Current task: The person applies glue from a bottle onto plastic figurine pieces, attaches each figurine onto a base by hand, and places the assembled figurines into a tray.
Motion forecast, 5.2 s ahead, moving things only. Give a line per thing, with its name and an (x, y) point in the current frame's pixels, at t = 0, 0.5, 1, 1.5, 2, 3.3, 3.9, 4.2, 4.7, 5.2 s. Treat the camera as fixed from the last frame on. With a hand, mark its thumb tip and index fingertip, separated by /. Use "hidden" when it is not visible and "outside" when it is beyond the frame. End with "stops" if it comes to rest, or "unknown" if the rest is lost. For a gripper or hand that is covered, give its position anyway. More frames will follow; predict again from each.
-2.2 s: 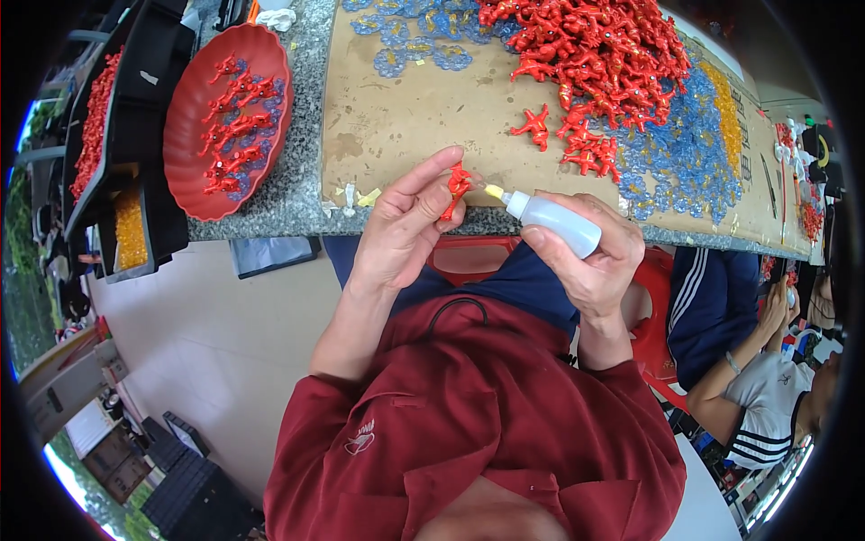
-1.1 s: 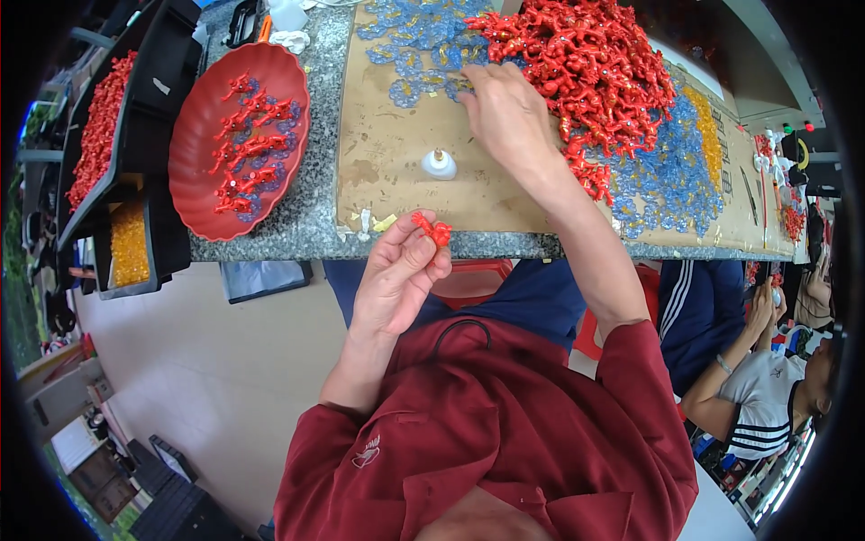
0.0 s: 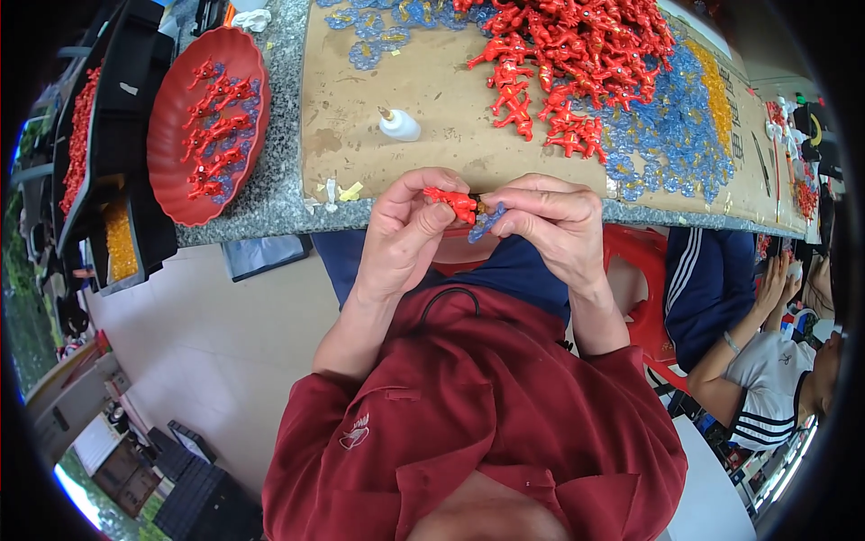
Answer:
white glue bottle: (397, 124) (397, 124) (397, 124) (397, 124) (397, 124) (397, 124) (459, 162) (463, 156) (470, 163) (466, 164)
red plastic figurine: (456, 204) (463, 217) (467, 230) (462, 244) (463, 246) (185, 171) stops
translucent blue base: (485, 223) (483, 237) (493, 244) (480, 267) (480, 266) hidden hidden hidden hidden hidden
left hand: (445, 215)/(448, 185) (455, 222)/(458, 200) (458, 236)/(449, 234) (458, 242)/(449, 242) (455, 237)/(455, 246) (166, 157)/(156, 152) (111, 137)/(96, 151) (103, 142)/(87, 156) (145, 239)/(135, 247) (177, 194)/(160, 188)
right hand: (497, 222)/(489, 199) (495, 230)/(487, 208) (487, 254)/(495, 222) (477, 276)/(490, 248) (475, 275)/(488, 249) (404, 142)/(410, 86) (465, 171)/(470, 143) stops

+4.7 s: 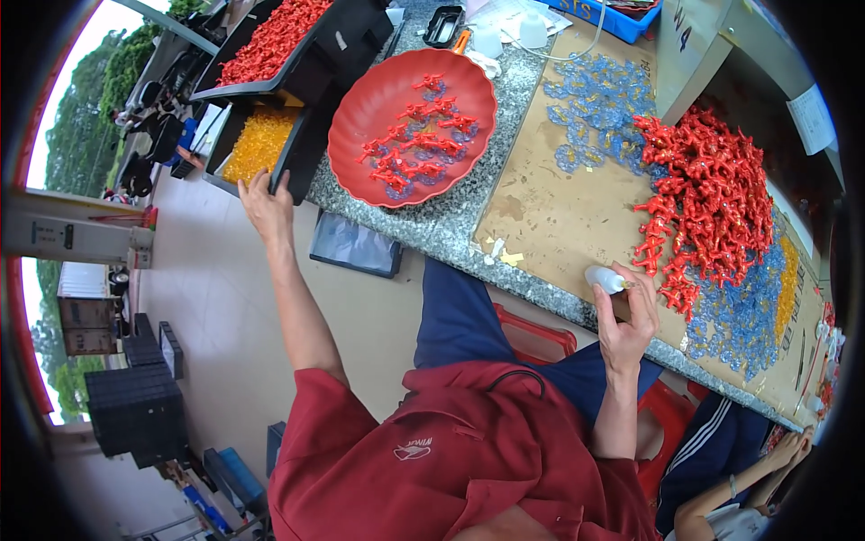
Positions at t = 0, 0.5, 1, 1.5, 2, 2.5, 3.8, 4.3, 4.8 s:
white glue bottle: (604, 280) (602, 280) (628, 297) (671, 323) (651, 297) (639, 298) (632, 338) (645, 329) (560, 228)
red plastic figurine: hidden hidden hidden hidden (592, 229) (592, 301) (567, 286) (566, 289) (536, 285)
red scalloped tray: (412, 128) (412, 128) (469, 146) (458, 153) stops
left hand: (286, 172)/(271, 172) (347, 160)/(330, 144) (511, 212)/(511, 183) (649, 242)/(646, 199) (594, 239)/(594, 208) (582, 303)/(602, 282) (554, 268)/(572, 282) (554, 272)/(577, 279) (521, 275)/(549, 275)
right hand: (602, 286)/(618, 267) (598, 286)/(616, 267) (616, 300)/(637, 284) (653, 320)/(680, 307) (631, 297)/(653, 277) (617, 302)/(642, 276) (603, 340)/(631, 319) (613, 330)/(638, 306) (552, 242)/(565, 215)

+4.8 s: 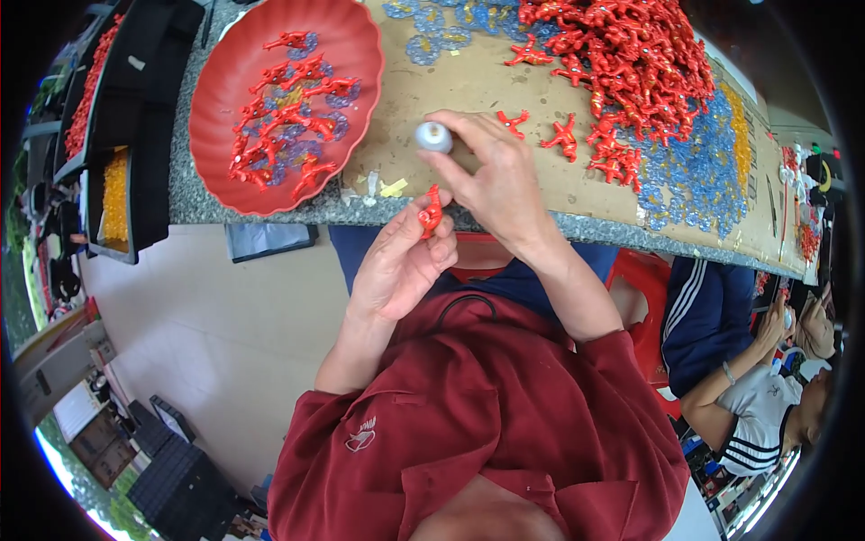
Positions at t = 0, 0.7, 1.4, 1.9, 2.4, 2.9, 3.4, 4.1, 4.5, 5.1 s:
red plastic figurine: (431, 212) (439, 211) (486, 225) (497, 225) (509, 234) (501, 228) (501, 255) (509, 259) (479, 262) (298, 152)
translucent blue base: (454, 38) (461, 64) (525, 214) (538, 234) (538, 241) (529, 243) (525, 272) (530, 272) (502, 287) hidden
left hand: (409, 208)/(443, 194) (413, 205)/(452, 195) (475, 228)/(492, 209) (492, 232)/(487, 212) (499, 238)/(496, 218) (498, 233)/(495, 215) (503, 262)/(496, 252) (507, 254)/(505, 252) (493, 275)/(476, 266) (251, 148)/(240, 131)
right hand: (433, 156)/(436, 118) (470, 71)/(469, 44) (530, 241)/(518, 182) (526, 265)/(545, 209) (524, 278)/(546, 220) (519, 266)/(542, 224) (518, 276)/(530, 254) (521, 276)/(535, 255) (498, 295)/(518, 271) (492, 227)/(507, 174)

